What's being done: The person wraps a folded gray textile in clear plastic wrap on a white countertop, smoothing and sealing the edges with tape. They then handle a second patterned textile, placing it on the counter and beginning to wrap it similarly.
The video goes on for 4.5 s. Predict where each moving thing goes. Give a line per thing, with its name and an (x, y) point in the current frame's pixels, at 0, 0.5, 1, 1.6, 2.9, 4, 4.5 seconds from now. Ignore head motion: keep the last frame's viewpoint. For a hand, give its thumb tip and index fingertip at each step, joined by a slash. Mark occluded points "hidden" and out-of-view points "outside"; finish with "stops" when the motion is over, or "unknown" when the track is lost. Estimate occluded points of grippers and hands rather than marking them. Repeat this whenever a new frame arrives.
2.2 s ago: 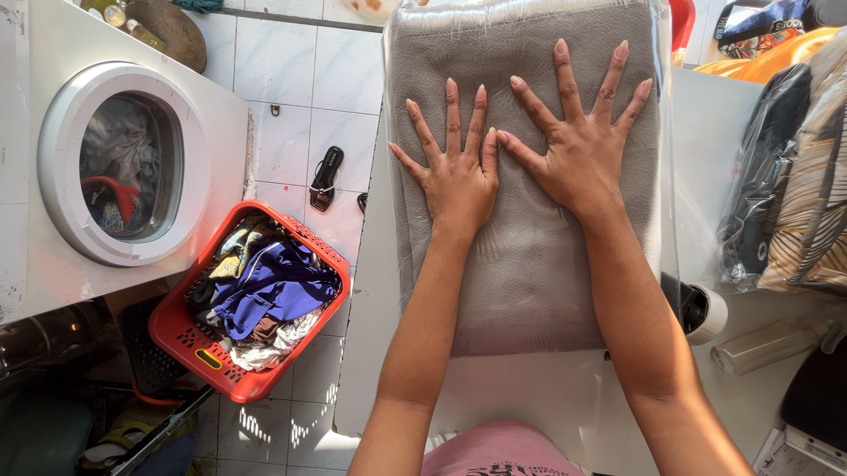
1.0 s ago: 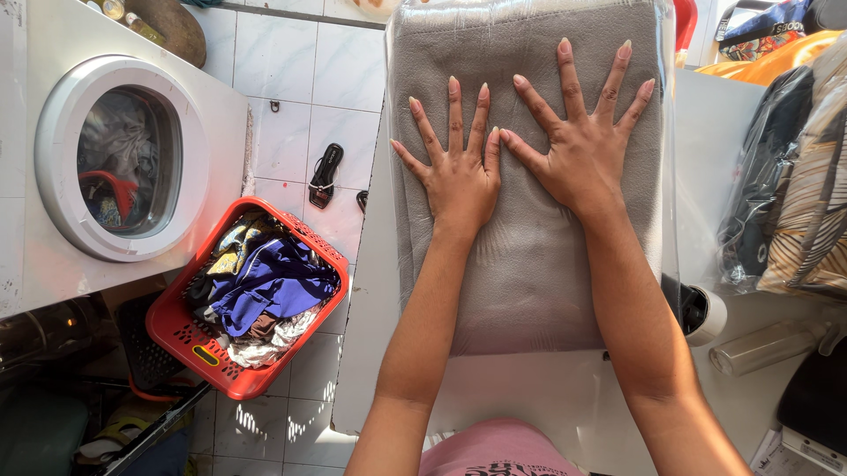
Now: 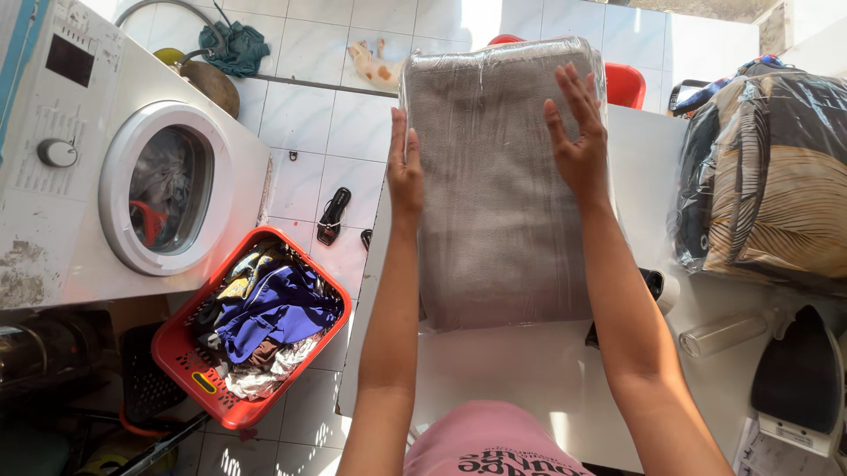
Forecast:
folded gray textile in clear plastic wrap: (503, 188) (511, 183) (510, 168) (511, 166) (508, 171) (514, 161) (511, 163)
left hand: (411, 122)/(402, 94) (453, 126)/(444, 91) (454, 135)/(443, 103) (453, 136)/(444, 105) (455, 132)/(426, 99) (485, 138)/(439, 104) (485, 140)/(438, 106)
right hand: (546, 108)/(557, 72) (453, 136)/(453, 97) (455, 132)/(452, 99) (453, 132)/(450, 101) (538, 99)/(567, 53) (558, 129)/(599, 81) (558, 130)/(598, 83)

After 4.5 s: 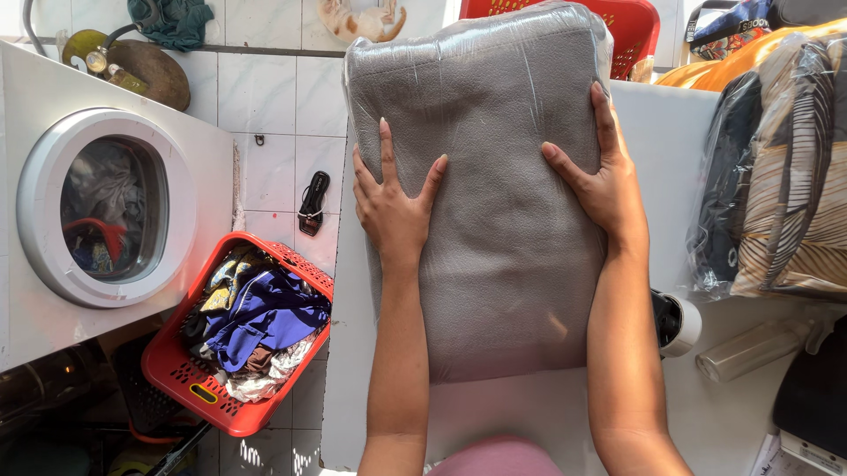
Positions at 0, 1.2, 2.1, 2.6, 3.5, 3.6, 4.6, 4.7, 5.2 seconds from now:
folded gray textile in clear plastic wrap: (484, 198) (491, 242) (504, 304) (505, 323) (503, 326) (500, 328) (504, 308) stops
left hand: (449, 169)/(384, 126) (352, 192)/(312, 150) (385, 440)/(389, 415) (383, 452)/(382, 427) (377, 442)/(376, 428) (379, 443)/(378, 429) (397, 422)/(376, 394) (396, 419)/(377, 393) (390, 413)/(380, 393)
right hand: (542, 155)/(596, 85) (565, 169)/(624, 105) (491, 405)/(498, 374) (407, 450)/(383, 442) (376, 441)/(380, 430) (374, 444)/(374, 433) (416, 434)/(376, 387) (412, 428)/(378, 384) (407, 415)/(383, 380)

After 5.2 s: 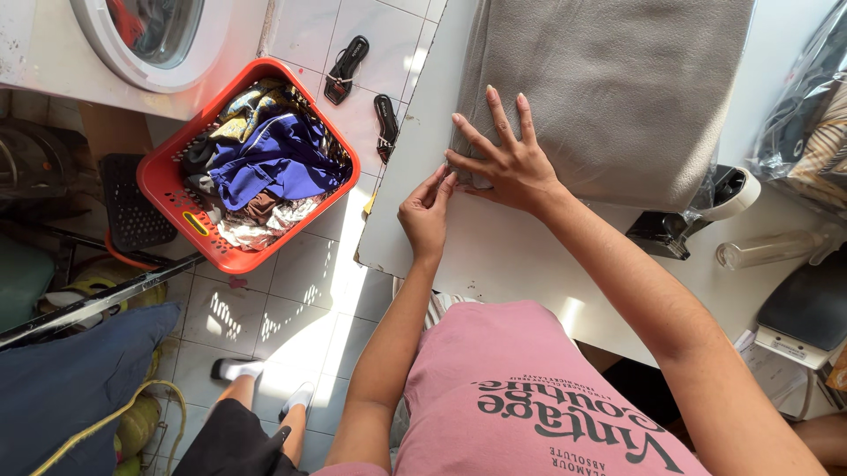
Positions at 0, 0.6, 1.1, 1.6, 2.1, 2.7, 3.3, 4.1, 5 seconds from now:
folded gray textile in clear plastic wrap: (609, 77) (609, 42) (636, 8) (631, 25) (638, 23) (633, 23) (636, 21) (636, 21) (631, 35)
left hand: (452, 179)/(443, 163) (451, 176)/(449, 165) (457, 169)/(454, 159) (459, 171)/(454, 158) (544, 85)/(517, 16) (551, 81)/(515, 10) (554, 78)/(518, 8) (554, 74)/(519, 0) (453, 142)/(433, 115)
right hand: (460, 194)/(449, 152) (518, 37)/outside outside outside outside outside outside outside (642, 77)/(658, 41)

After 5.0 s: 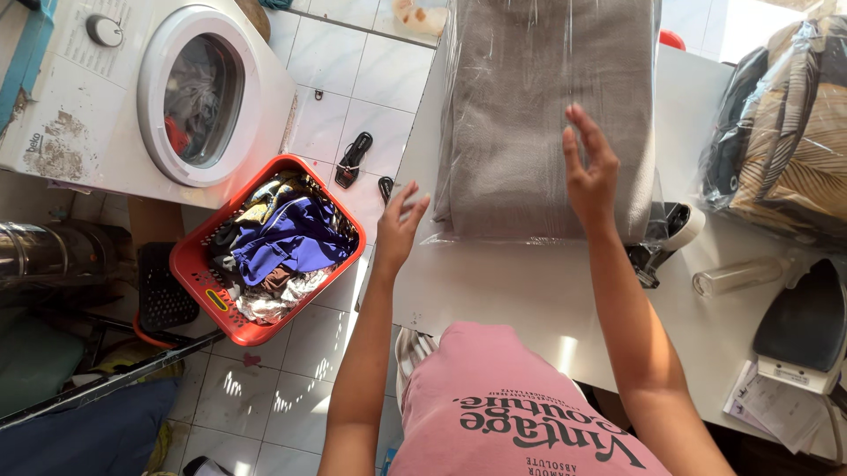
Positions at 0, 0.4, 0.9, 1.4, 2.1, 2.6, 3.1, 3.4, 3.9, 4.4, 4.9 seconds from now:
folded gray textile in clear plastic wrap: (549, 103) (547, 131) (548, 133) (545, 133) (548, 140) (550, 146) stops
left hand: (427, 196)/(412, 178) (440, 252)/(420, 227) (438, 230)/(439, 220) (431, 236)/(429, 224) (428, 250)/(423, 235) (435, 252)/(428, 237) (425, 254)/(420, 242) (435, 245)/(434, 238) (439, 250)/(437, 244) (439, 265)/(421, 235) (433, 254)/(431, 247)
right hand: (564, 131)/(572, 105) (528, 219)/(534, 196) (483, 248)/(483, 221) (462, 257)/(472, 208) (476, 257)/(477, 216) (470, 271)/(470, 242) (467, 287)/(463, 268) (456, 301)/(451, 288) (464, 293)/(460, 283) stops

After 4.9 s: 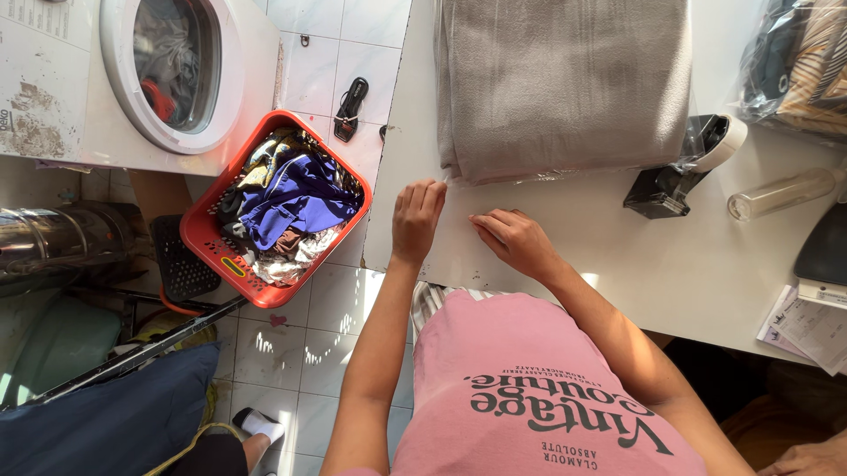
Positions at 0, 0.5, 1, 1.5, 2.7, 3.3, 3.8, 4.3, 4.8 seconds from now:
left hand: (443, 192)/(440, 184) (425, 183)/(422, 170) (446, 174)/(446, 178) (440, 190)/(439, 189) (438, 196)/(434, 187) (450, 201)/(449, 198) (465, 199)/(461, 192) (480, 193)/(476, 184) (509, 203)/(483, 180)
right hand: (477, 229)/(474, 221) (484, 215)/(479, 205) (474, 208)/(469, 186) (444, 182)/(448, 174) (477, 197)/(487, 168) (458, 182)/(480, 141) (459, 178)/(479, 137) (493, 184)/(515, 145) (497, 182)/(515, 144)

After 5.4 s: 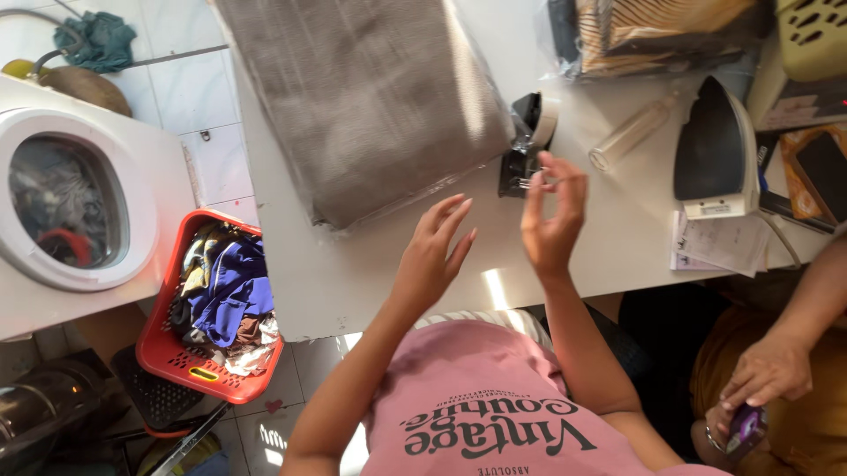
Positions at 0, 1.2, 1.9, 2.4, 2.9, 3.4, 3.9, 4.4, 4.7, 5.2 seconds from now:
small piece of clear tape: hidden (537, 186) (530, 200) (531, 196) (510, 231) (468, 226) (394, 272) (341, 298) (311, 288) (315, 277)
left hand: (473, 236)/(462, 199) (521, 184)/(522, 170) (523, 185)/(521, 170) (506, 187)/(523, 166) (492, 208)/(499, 195) (458, 232)/(457, 224) (376, 288)/(404, 267) (268, 312)/(285, 286) (284, 300)/(280, 277) (306, 294)/(279, 267)
right hand: (537, 176)/(541, 159) (543, 190)/(536, 203) (537, 202)/(531, 212) (534, 199)/(528, 210) (528, 219)/(512, 227) (482, 215)/(463, 225) (404, 278)/(396, 269) (350, 302)/(349, 294) (325, 302)/(312, 286) (330, 296)/(317, 275)

